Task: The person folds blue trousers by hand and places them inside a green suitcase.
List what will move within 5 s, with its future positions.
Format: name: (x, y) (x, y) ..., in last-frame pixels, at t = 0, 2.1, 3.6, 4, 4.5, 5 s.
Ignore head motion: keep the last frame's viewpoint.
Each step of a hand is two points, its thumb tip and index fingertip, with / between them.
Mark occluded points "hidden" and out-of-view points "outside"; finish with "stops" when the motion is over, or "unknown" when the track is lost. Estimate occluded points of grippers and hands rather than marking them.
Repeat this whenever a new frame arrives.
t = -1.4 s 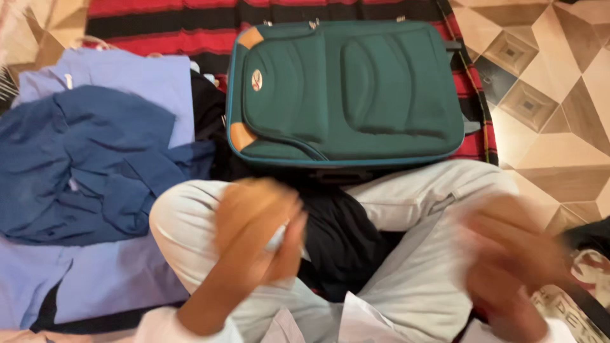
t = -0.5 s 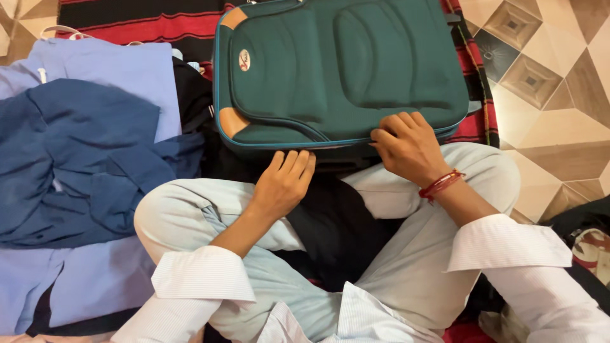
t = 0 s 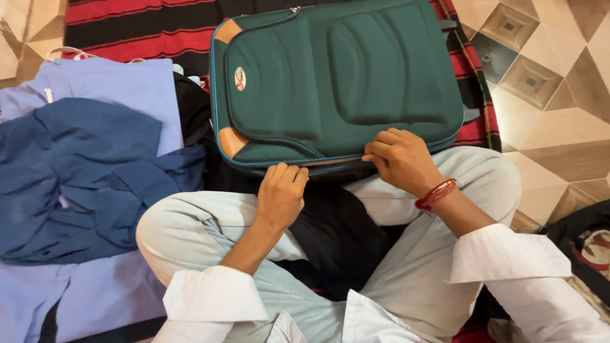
left hand: (304, 180)/(306, 170) (307, 182)/(310, 171) (304, 166)/(304, 158) (303, 167)/(304, 157) (301, 169)/(303, 160) (241, 162)/(235, 158)

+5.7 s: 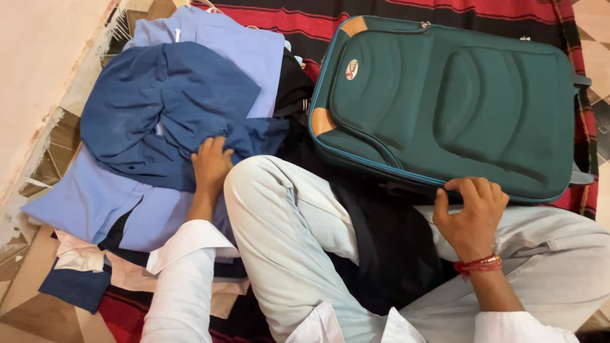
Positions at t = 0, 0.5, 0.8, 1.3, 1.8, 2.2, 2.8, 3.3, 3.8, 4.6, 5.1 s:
dark blue drawstring trousers: (172, 116) (194, 116) (256, 154) (254, 157) (252, 181) (375, 151) (412, 169) (396, 162) (405, 185) (419, 182) (402, 193)
left hand: (228, 150)/(219, 137) (275, 151)/(273, 138) (387, 255)/(377, 237) (225, 178)/(217, 173) (221, 88)/(219, 84) (371, 36)/(368, 11) (376, 150)/(360, 122) (318, 144)/(300, 120) (370, 188)/(354, 193) (336, 71)/(339, 73) (350, 107)/(336, 97)
right hand: (441, 191)/(447, 189) (360, 181)/(358, 176) (314, 165)/(314, 151) (318, 185)/(313, 153) (315, 285)/(279, 256) (408, 325)/(392, 276) (455, 312)/(453, 291) (472, 144)/(495, 130) (511, 181)/(505, 189) (545, 146)/(552, 144) (488, 176)/(492, 172)

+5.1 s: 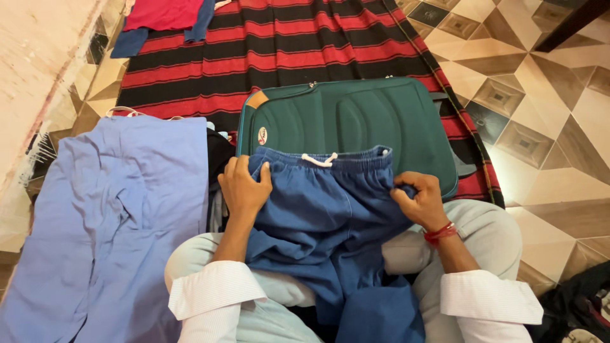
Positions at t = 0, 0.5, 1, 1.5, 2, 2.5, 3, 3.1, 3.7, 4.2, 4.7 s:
dark blue drawstring trousers: (334, 224) (333, 235) (339, 237) (337, 235) (339, 237) (336, 239) (336, 239) (339, 238) (339, 227) (340, 236) (342, 242)
left hand: (268, 166)/(253, 161) (276, 181)/(280, 163) (275, 170)/(273, 165) (284, 178)/(273, 166) (290, 191)/(281, 176) (291, 193)/(283, 176) (292, 189)/(284, 168) (291, 188)/(279, 171) (243, 176)/(223, 179) (280, 186)/(272, 179) (337, 184)/(336, 177)
right hand: (395, 186)/(397, 182) (404, 188)/(380, 156) (397, 185)/(403, 176) (396, 175)/(401, 171) (392, 182)/(394, 169) (389, 186)/(394, 175) (391, 193)/(395, 176) (397, 193)/(401, 177) (449, 156)/(463, 144) (404, 171)/(409, 156) (347, 186)/(351, 181)

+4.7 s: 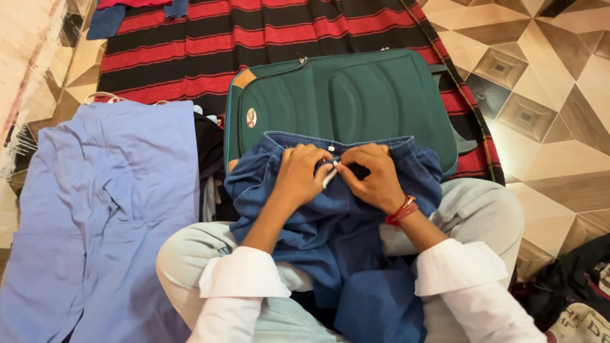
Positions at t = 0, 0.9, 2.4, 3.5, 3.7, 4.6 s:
dark blue drawstring trousers: (335, 224) (334, 222) (334, 226) (326, 157) (320, 146) (323, 154)
left hand: (330, 166)/(329, 158) (330, 168)/(327, 163) (307, 191)/(301, 175) (235, 38)/(231, 35) (239, 26)/(228, 13) (286, 91)/(258, 69)
right hand: (339, 167)/(344, 162) (350, 164)/(349, 163) (386, 181)/(400, 171) (419, 15)/(417, 17) unknown

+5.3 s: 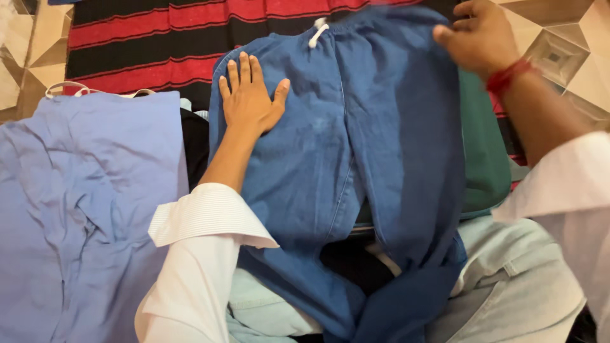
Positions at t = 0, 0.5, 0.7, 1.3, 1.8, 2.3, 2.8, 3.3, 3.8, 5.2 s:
dark blue drawstring trousers: (345, 162) (347, 169) (344, 171) (367, 189) (367, 181) (373, 176) (372, 180) (363, 182) (363, 182) (368, 169)
left hand: (286, 83)/(251, 55) (374, 213)/(361, 213) (390, 234)/(377, 235) (393, 231)/(391, 226) (412, 267)/(395, 256) (331, 321)/(320, 313) (336, 317)/(328, 299) outside outside (224, 220)/(219, 217)
right hand: (445, 29)/(459, 14) (470, 160)/(482, 148) (461, 215)/(481, 218) (605, 231)/(595, 232) (594, 241)/outside (344, 309)/(360, 283) (377, 340)/(348, 309) outside/(373, 319) outside (343, 246)/(333, 235)

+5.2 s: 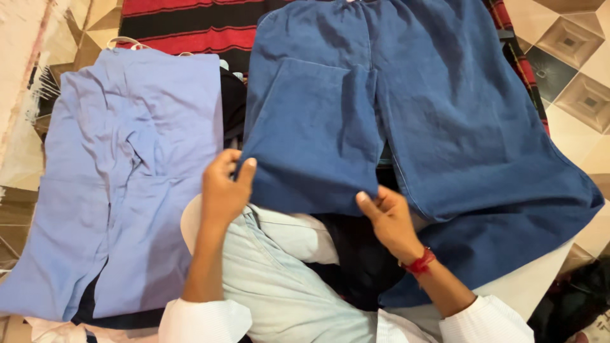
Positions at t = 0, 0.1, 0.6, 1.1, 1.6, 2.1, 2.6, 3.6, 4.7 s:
dark blue drawstring trousers: (386, 124) (386, 120) (384, 129) (383, 127) (385, 126) (383, 120) (384, 123) (378, 140) (376, 130)
left hand: (252, 163)/(247, 162) (236, 170)/(234, 169) (216, 216)/(208, 211) (215, 210)/(198, 208) (251, 133)/(238, 122) (255, 128)/(246, 121) (294, 162)/(266, 125) (429, 302)/(420, 277) (425, 172)/(451, 182)
right hand: (359, 195)/(350, 188) (366, 194)/(355, 189) (338, 261)/(331, 251) (330, 257)/(327, 262) (342, 153)/(356, 126) (354, 137)/(358, 131) (330, 183)/(337, 141) (462, 298)/(455, 269) (549, 164)/(528, 157)

